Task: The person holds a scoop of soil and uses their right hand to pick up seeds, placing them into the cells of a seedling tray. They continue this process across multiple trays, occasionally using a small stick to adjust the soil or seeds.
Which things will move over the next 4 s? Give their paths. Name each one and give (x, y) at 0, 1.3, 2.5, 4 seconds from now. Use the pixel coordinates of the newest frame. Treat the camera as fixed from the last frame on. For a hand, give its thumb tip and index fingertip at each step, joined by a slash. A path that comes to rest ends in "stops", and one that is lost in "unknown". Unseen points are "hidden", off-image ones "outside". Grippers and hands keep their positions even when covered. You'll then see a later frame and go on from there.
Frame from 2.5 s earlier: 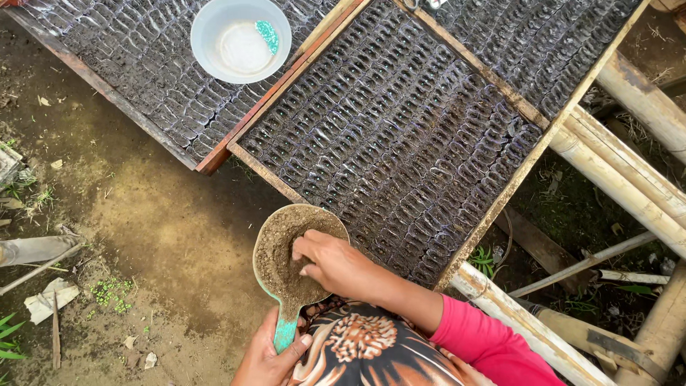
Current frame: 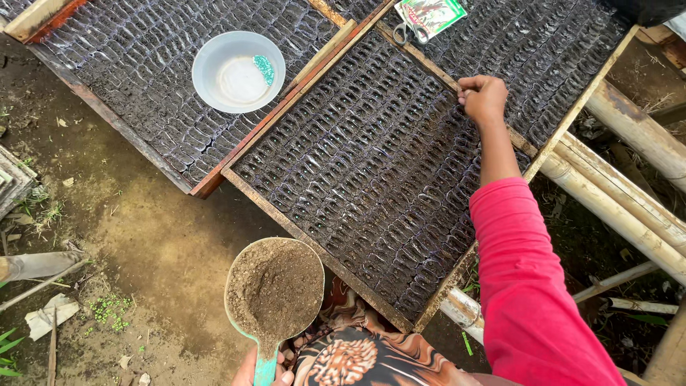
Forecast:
green plastic scoop of soil: (274, 294) (290, 301) (281, 303) (277, 292)
left hand: (293, 370)/(286, 357) (303, 369)/(301, 348) (290, 373)/(290, 350) (286, 364)/(282, 330)
right hand: (462, 95)/(455, 83) (304, 310)/(293, 307) (314, 256)/(305, 254) (332, 220)/(322, 214)

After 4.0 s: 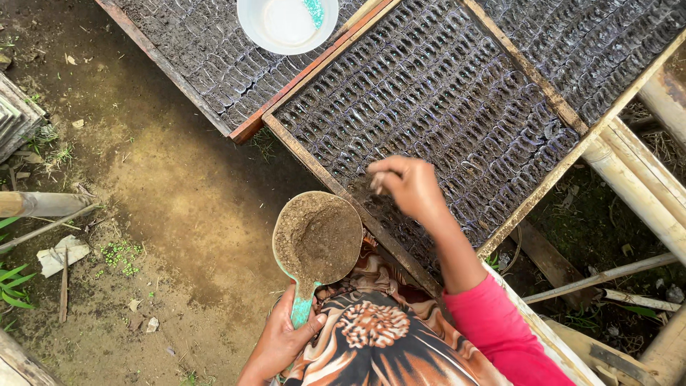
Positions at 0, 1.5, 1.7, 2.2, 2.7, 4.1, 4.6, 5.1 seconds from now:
left hand: (325, 313)/(318, 282) (322, 321)/(312, 305) (323, 322)/(312, 304) (329, 318)/(318, 301) (325, 319)/(313, 301) (326, 317)/(316, 302) (328, 309)/(320, 293) (324, 312)/(315, 296)
right hand: (378, 177)/(368, 170) (489, 77)/(480, 60) (489, 67)/(482, 53) (332, 252)/(322, 243) (464, 90)/(457, 82) (448, 102)/(438, 94) (323, 252)/(312, 229) (405, 151)/(396, 142)

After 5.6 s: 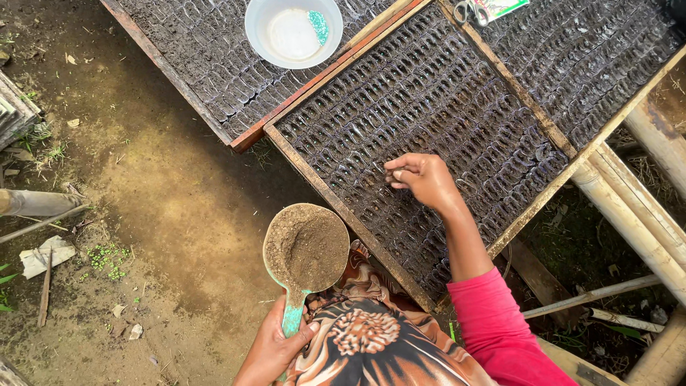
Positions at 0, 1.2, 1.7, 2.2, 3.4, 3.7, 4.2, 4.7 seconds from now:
left hand: (317, 324)/(310, 308) (321, 328)/(312, 311) (319, 333)/(309, 318) (319, 320)/(312, 302) (316, 322)/(312, 297) (316, 318)/(310, 293) stops
right hand: (396, 175)/(386, 167) (326, 250)/(320, 250) (491, 94)/(482, 81) (309, 265)/(305, 241) (351, 196)/(336, 191) (304, 269)/(301, 249) (400, 145)/(389, 131) (384, 148)/(372, 139)

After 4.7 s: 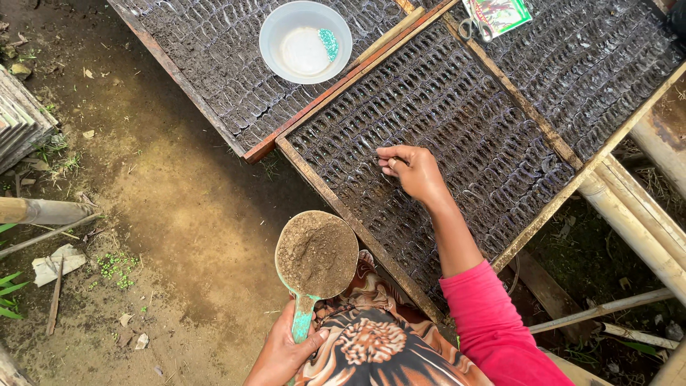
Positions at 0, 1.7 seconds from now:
green plastic scoop of soil: (315, 262) (301, 270)
left hand: (326, 331)/(318, 300) (298, 322)/(304, 324)
right hand: (392, 161)/(380, 152) (491, 71)/(488, 62)

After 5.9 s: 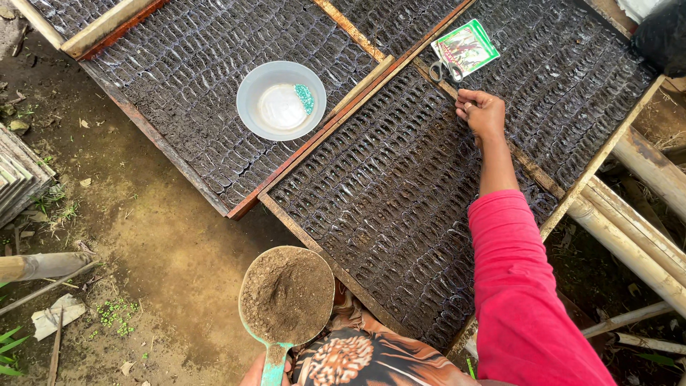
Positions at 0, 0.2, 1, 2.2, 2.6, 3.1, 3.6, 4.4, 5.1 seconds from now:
right hand: (463, 107)/(457, 93) (422, 138)/(417, 128) (316, 253)/(304, 249) (357, 200)/(345, 191) (355, 212)/(337, 205) (297, 312)/(291, 298) (388, 171)/(376, 157) (340, 217)/(333, 215) (384, 153)/(379, 148)

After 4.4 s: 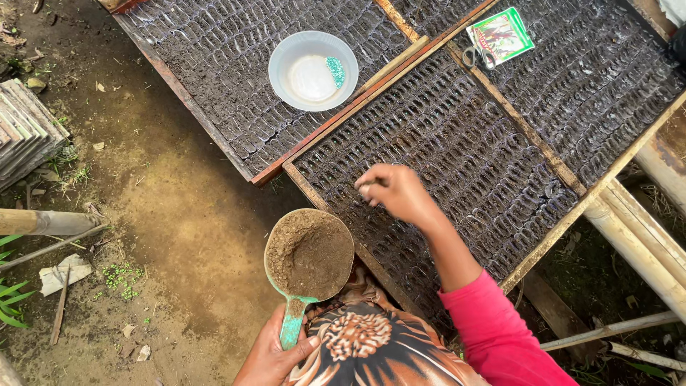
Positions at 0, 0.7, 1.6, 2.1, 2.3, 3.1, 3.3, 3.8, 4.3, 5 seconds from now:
left hand: (318, 337)/(313, 308) (321, 338)/(313, 308) (322, 341)/(314, 317) (324, 338)/(318, 307) (322, 341)/(314, 314) (320, 343)/(310, 322) (321, 341)/(311, 321) (321, 329)/(312, 315) (315, 330)/(307, 310) (313, 332)/(302, 320)
right hand: (364, 191)/(357, 189) (410, 133)/(405, 128) (338, 236)/(324, 224) (343, 226)/(340, 224) (430, 131)/(420, 123) (474, 81)/(468, 77) (404, 135)/(396, 132) (323, 281)/(310, 254) (324, 203)/(315, 200) (371, 151)/(358, 135)

